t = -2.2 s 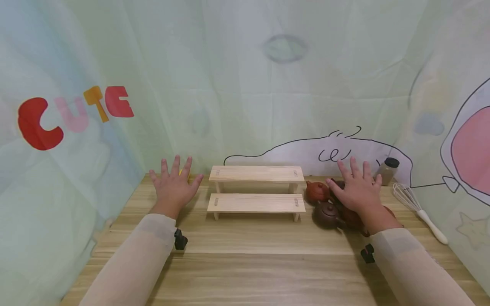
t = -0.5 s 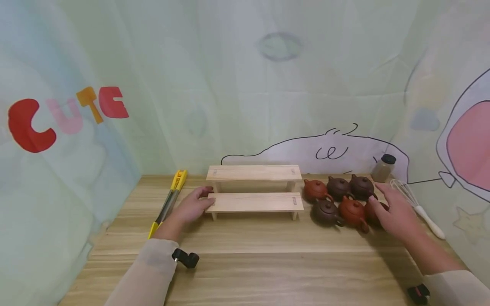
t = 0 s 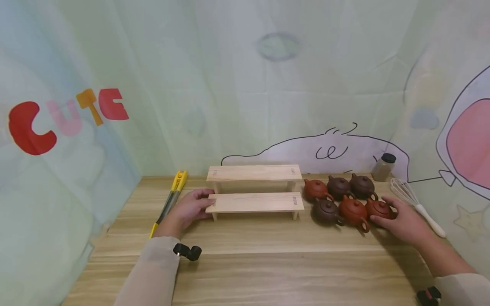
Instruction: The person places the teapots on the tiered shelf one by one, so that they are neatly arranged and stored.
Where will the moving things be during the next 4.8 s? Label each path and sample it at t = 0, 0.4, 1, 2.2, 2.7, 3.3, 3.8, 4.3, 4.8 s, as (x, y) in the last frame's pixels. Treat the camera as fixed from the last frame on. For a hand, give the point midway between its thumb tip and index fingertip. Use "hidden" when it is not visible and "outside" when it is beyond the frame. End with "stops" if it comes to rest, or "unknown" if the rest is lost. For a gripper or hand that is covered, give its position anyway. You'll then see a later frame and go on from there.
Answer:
red clay teapot: (378, 210) (379, 210) (365, 197) (257, 183) (236, 169) stops
right hand: (365, 205) (364, 206) (348, 194) (245, 182) (225, 167) (221, 164) (237, 172) (279, 184) (331, 188)

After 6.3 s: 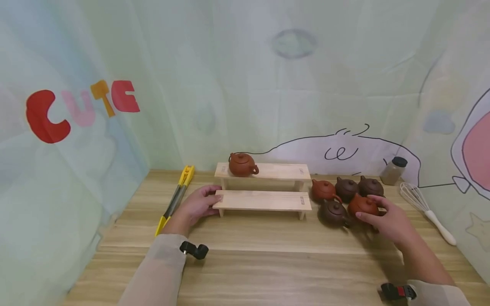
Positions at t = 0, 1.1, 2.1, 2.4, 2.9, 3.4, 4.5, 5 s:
red clay teapot: (363, 209) (288, 178) (269, 162) stops
dark brown clay teapot: (333, 213) (333, 213) (333, 213) (333, 213) (333, 213) (333, 213) (333, 212) (327, 199)
right hand: (351, 203) (276, 175) (258, 159) (268, 162) (294, 185) (317, 193) (319, 211) (313, 197)

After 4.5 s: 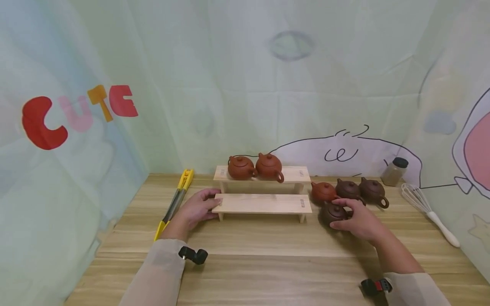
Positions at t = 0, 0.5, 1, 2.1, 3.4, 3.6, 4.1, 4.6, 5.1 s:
dark brown clay teapot: (334, 215) (327, 202) (312, 179) (296, 169) stops
right hand: (319, 213) (313, 199) (299, 176) (289, 166) (368, 189) (366, 187) (361, 187) (367, 185) (353, 191)

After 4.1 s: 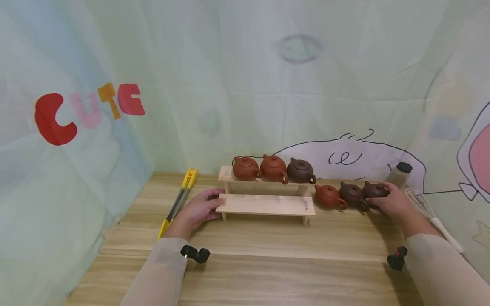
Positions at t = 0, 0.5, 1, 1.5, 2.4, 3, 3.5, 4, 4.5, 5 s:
dark brown clay teapot: (375, 193) (382, 194) (372, 198) (326, 211) (250, 204) (242, 199) stops
right hand: (364, 190) (371, 189) (357, 194) (312, 206) (238, 201) (229, 195) (236, 195) (283, 202) (337, 198) (349, 188)

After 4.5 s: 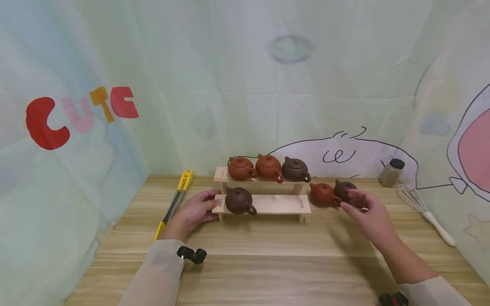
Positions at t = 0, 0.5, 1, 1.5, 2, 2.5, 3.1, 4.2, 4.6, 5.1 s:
dark brown clay teapot: (345, 190) (345, 190) (346, 192) (349, 192) (357, 197) (328, 210) (298, 213) (269, 199) stops
right hand: (332, 195) (343, 185) (336, 186) (339, 189) (345, 193) (319, 207) (288, 210) (260, 196) (257, 197) (265, 195)

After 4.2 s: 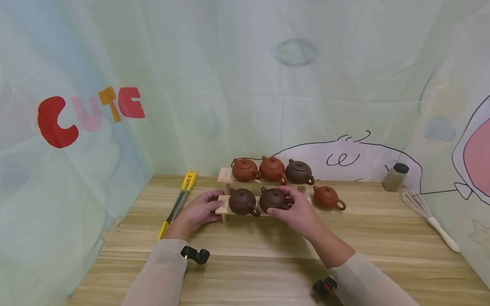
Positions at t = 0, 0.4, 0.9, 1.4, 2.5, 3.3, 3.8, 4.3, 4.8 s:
red clay teapot: (325, 197) (325, 197) (325, 197) (325, 197) (326, 196) (327, 198) (327, 201) (314, 201) (299, 201)
right hand: (263, 198) (260, 198) (269, 197) (305, 201) (317, 191) (315, 194) (316, 196) (303, 196) (290, 196)

